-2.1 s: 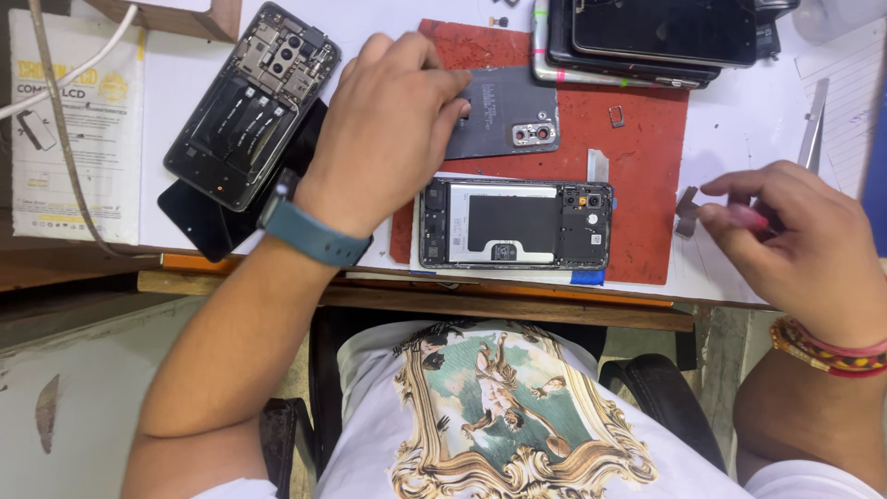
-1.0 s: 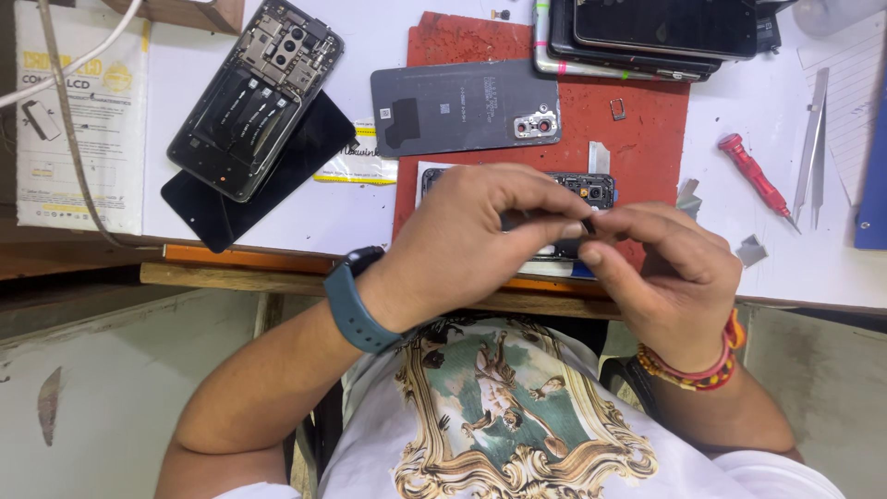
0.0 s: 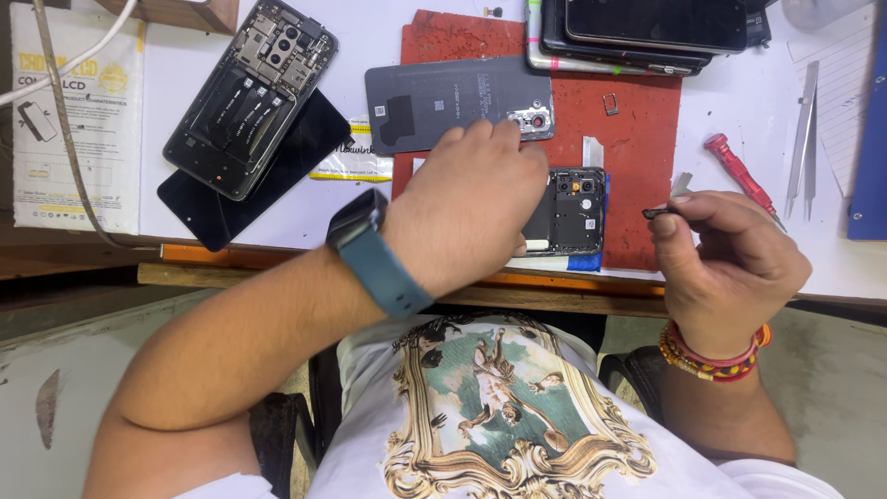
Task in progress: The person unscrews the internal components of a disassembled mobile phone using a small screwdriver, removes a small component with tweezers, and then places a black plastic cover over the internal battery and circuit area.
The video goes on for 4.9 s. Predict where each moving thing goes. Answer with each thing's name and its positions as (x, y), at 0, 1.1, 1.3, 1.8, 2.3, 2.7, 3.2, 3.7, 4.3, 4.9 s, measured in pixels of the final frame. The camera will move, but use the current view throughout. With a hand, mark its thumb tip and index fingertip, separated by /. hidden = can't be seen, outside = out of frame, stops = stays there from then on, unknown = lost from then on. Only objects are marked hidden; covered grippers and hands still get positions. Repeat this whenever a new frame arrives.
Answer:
opened phone with white battery: (541, 212) (516, 130) (518, 139) (519, 170) (526, 182) (525, 184) (525, 187) (502, 169) (478, 170) (477, 191)
small SIM card tray: (660, 211) (713, 245) (687, 241) (641, 232) (635, 240) (634, 247) (630, 252) (734, 245) (634, 186) hidden
left hand: (507, 238)/(517, 179) (464, 116)/(470, 95) (461, 126)/(472, 106) (470, 151)/(474, 129) (481, 159)/(492, 140) (485, 162)/(495, 145) (488, 169)/(502, 148) (461, 163)/(472, 133) (463, 196)/(461, 161) (469, 217)/(460, 189)
right hand: (665, 211)/(684, 202) (726, 250)/(745, 243) (704, 242)/(724, 225) (642, 225)/(667, 236) (647, 256)/(638, 251) (644, 254)/(637, 247) (633, 252)/(632, 254) (713, 259)/(752, 231) (644, 195)/(659, 179) (642, 210)/(624, 193)

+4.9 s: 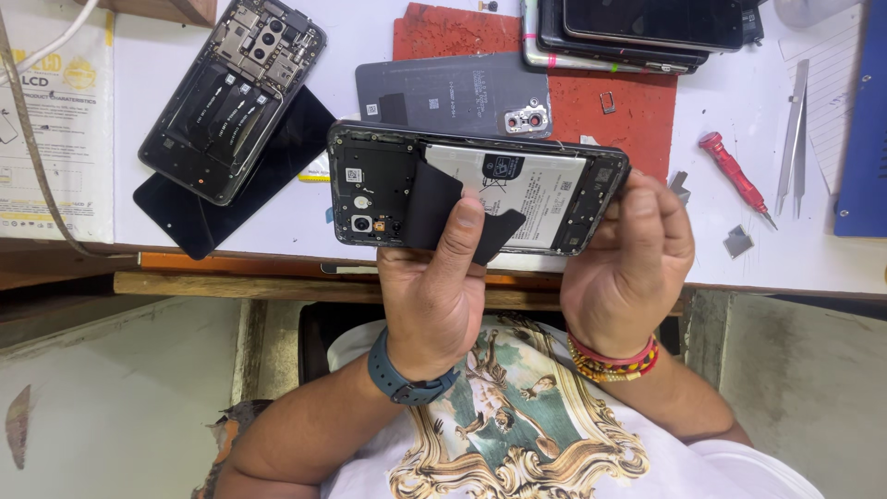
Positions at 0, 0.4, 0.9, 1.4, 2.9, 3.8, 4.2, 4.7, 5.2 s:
opened phone with white battery: (478, 190) (476, 192) (475, 193) (493, 213) (513, 229) (517, 229) (512, 228) stops
metal tweezers: (794, 136) (794, 136) (794, 136) (794, 136) (794, 136) (847, 165) (715, 244) (626, 226) (619, 229)
left hand: (467, 214)/(458, 184) (464, 209)/(457, 178) (491, 218)/(488, 192) (525, 247)/(516, 209) (521, 235)/(497, 178) (488, 273)/(505, 270) (498, 285)/(510, 292) (553, 310)/(548, 248) (527, 301)/(546, 246)
right hand: (644, 203)/(626, 186) (624, 218)/(616, 195) (605, 199)/(611, 176) (591, 200)/(600, 192) (690, 177)/(704, 170) (819, 186)/(838, 183) (639, 224)/(670, 230) (572, 218)/(607, 220) (572, 219)/(602, 223)

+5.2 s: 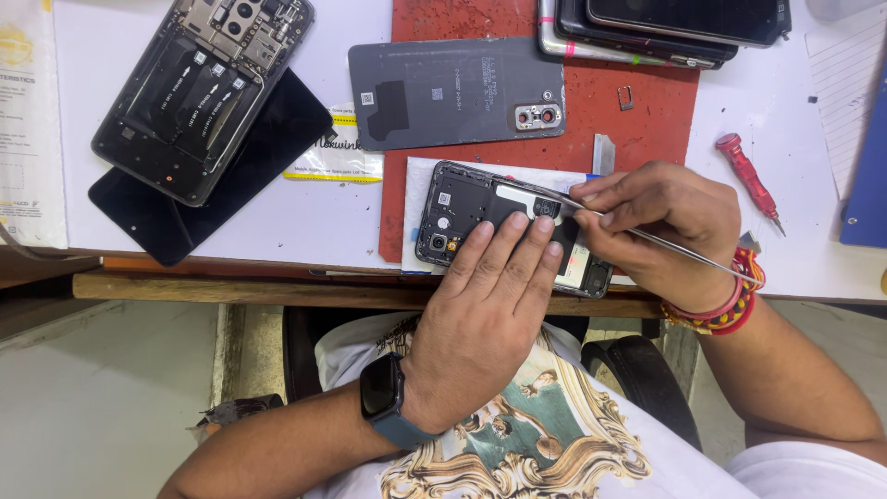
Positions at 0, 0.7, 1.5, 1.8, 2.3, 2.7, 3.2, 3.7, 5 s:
metal tweezers: (644, 236) (640, 237) (633, 231) (631, 226) (773, 239) (758, 201) (720, 190) (715, 192) (718, 176)
left hand: (529, 302)/(551, 244) (531, 301)/(552, 243) (532, 302)/(549, 242) (530, 301)/(550, 241) (532, 303)/(555, 241) (529, 304)/(537, 262) (422, 228)/(419, 184) (273, 155)/(200, 87) (410, 114)/(395, 61)
right hand: (579, 217)/(611, 223) (584, 219)/(619, 225) (576, 217)/(609, 220) (575, 217)/(606, 218) (721, 184)/(740, 177) (727, 190)/(744, 182) (709, 191)/(723, 173) (710, 194)/(727, 176) (700, 188)/(726, 164)

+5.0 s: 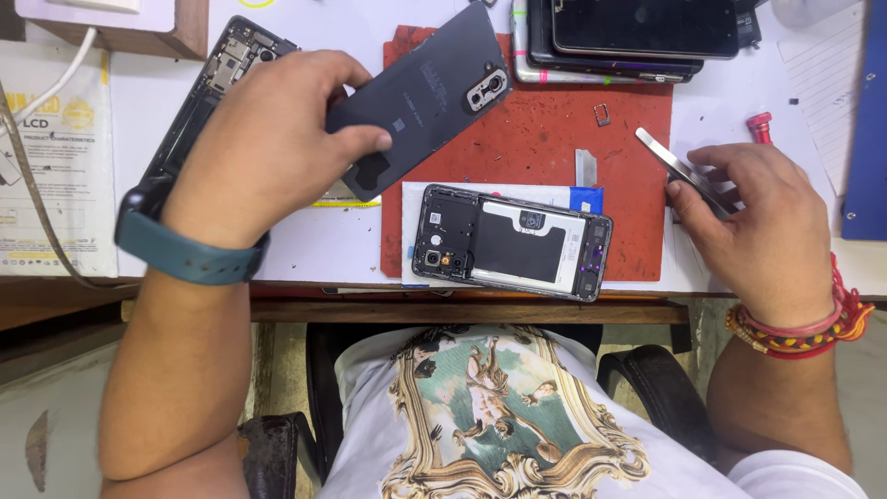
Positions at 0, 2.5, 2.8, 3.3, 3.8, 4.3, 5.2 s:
metal tweezers: (689, 176) (623, 160) stops
left hand: (383, 138)/(368, 94) (523, 389)/(544, 348) (477, 353)/(491, 331) (416, 277)/(419, 257) (424, 249)/(422, 229) (466, 297)/(430, 175) (459, 299)/(419, 172)

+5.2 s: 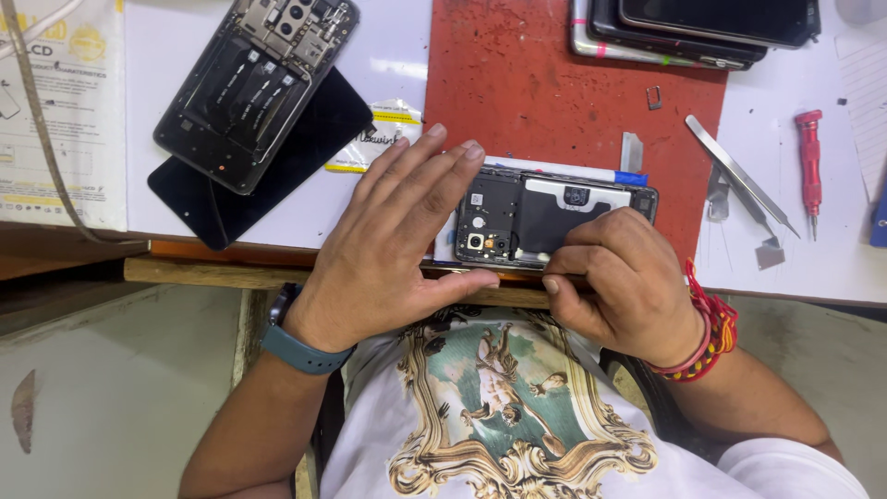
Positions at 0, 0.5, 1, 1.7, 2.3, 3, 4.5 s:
small red screwdriver: (811, 169) (811, 169) (811, 169) (811, 169) (811, 169) (811, 169) (772, 219)
left hand: (493, 287)/(474, 148) (491, 287)/(477, 152) (488, 281)/(438, 252) (477, 259)/(467, 229) stops
right hand: (547, 272)/(558, 260) (583, 235)/(591, 229) (623, 218)/(640, 214) (744, 185)/(757, 195) (719, 190)/(727, 199) (648, 195)/(651, 178) (721, 214)/(763, 213)

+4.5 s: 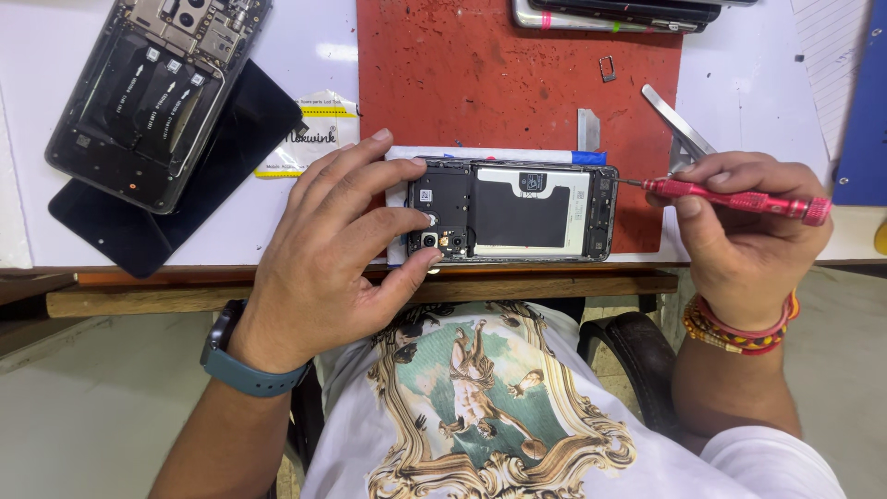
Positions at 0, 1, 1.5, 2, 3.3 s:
small red screwdriver: (735, 200) (717, 178) (721, 182) (720, 180) (697, 155)
right hand: (687, 191)/(728, 187) (687, 172)/(714, 169) (692, 173)/(720, 171) (672, 176)/(701, 169) (656, 163)/(686, 144)

